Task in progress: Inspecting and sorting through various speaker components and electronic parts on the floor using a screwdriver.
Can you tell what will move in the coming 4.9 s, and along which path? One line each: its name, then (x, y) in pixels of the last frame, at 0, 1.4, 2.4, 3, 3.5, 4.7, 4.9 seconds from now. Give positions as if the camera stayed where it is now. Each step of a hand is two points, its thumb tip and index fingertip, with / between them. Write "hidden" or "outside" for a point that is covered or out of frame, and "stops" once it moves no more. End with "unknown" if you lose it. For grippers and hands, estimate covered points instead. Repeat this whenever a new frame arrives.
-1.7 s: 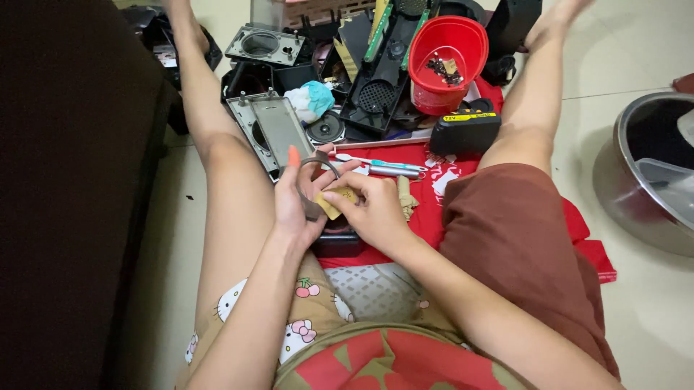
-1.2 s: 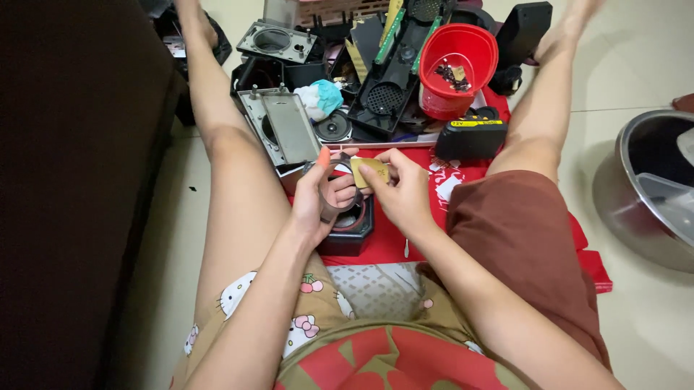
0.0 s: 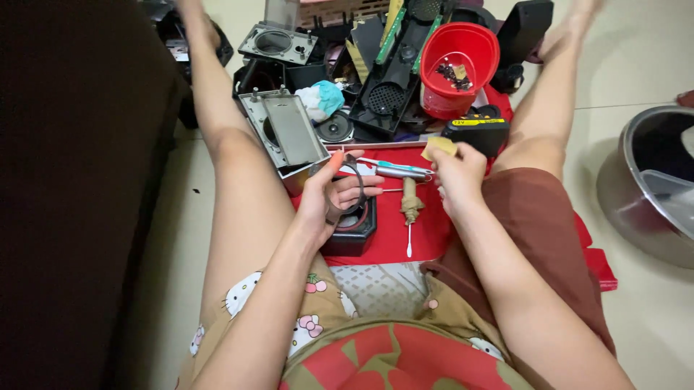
dark ring-shaped speaker gasket: (344, 192) (355, 188) (590, 266) (585, 267) (564, 262) hidden hidden
small tan sandpaper piece: (439, 148) (388, 185) stops
brown cloth: (531, 244) (531, 244) (516, 266) (644, 280) (607, 266) (531, 250) (527, 249)
left hand: (335, 150)/(361, 148) (344, 156)/(368, 148) (605, 219)/(615, 234) (586, 216)/(605, 238) (528, 193)/(566, 215) (522, 177)/(584, 196) (535, 172)/(594, 190)
right hand: (433, 153)/(437, 151) (587, 184)/(606, 168) (595, 286)/(599, 287) outside (568, 164)/(561, 179) (550, 177)/(554, 189) (534, 179)/(536, 194)

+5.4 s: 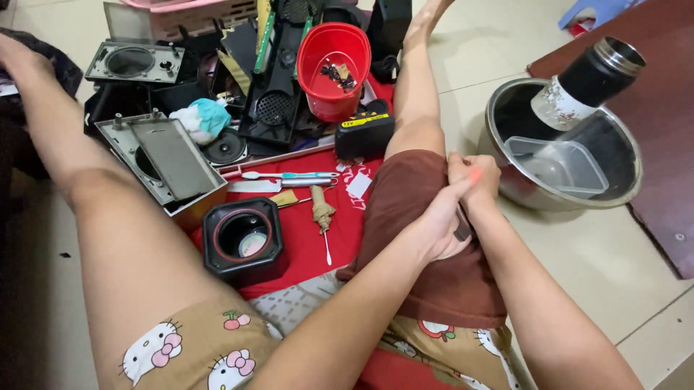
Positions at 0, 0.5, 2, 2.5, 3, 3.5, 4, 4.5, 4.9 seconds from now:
dark ring-shaped speaker gasket: (461, 222) (475, 227) (461, 215) (464, 145) (447, 196) (438, 191) (429, 186) (429, 212) (429, 205)
brown cloth: (423, 233) (432, 229) (424, 236) (429, 257) (434, 259) (419, 238) (421, 232) (435, 244) (436, 244)
left hand: (473, 168)/(481, 188) (472, 162)/(477, 194) (424, 175)/(475, 187) (504, 147)/(463, 121) (481, 233)/(472, 183) (468, 232)/(461, 225) (463, 231)/(458, 219) (439, 217)/(444, 211) (440, 211)/(419, 202)
right hand: (457, 156)/(453, 171) (482, 153)/(485, 173) (516, 191)/(512, 187) (464, 225)/(465, 230) (517, 265)/(518, 277) (481, 164)/(464, 162) (475, 165)/(472, 165) (473, 176)/(470, 174) (434, 181)/(437, 179)

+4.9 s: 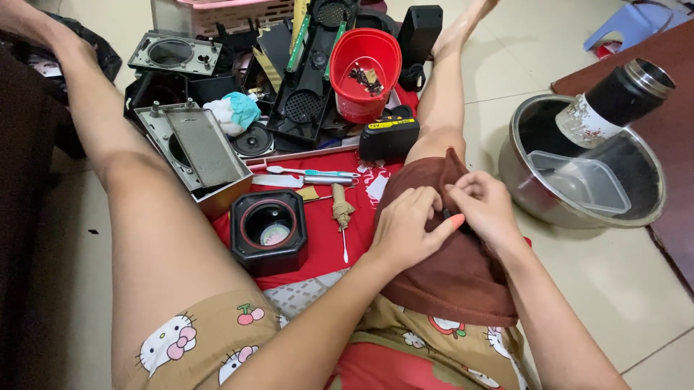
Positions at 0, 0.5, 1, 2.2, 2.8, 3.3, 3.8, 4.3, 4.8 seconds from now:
dark ring-shaped speaker gasket: (447, 214) (440, 210) (433, 206) (440, 180) (440, 200) (438, 198) (435, 195) (433, 192) (427, 185)
brown cloth: (450, 255) (452, 252) (449, 244) (443, 238) (467, 229) (437, 233) (435, 226) (446, 234) (437, 236)
left hand: (457, 222)/(437, 211) (453, 222)/(427, 218) (440, 214)/(427, 214) (430, 196)/(419, 206) (413, 201)/(407, 217) (409, 209)/(404, 219) (414, 201)/(407, 216) (413, 201)/(408, 218) (425, 206)/(412, 221)
right hand: (451, 191)/(454, 189) (443, 205)/(445, 213) (462, 214)/(470, 169) (470, 163)/(470, 179) (566, 163)/(546, 164) (427, 199)/(421, 185) (428, 189)/(425, 185) (498, 190)/(494, 186) (446, 202)/(454, 175)

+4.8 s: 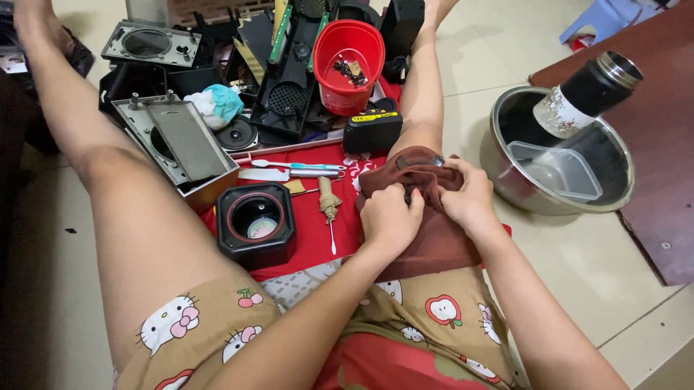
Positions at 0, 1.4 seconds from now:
dark ring-shaped speaker gasket: (415, 173) (394, 193)
right hand: (434, 189)/(439, 163) (400, 166)/(412, 157)

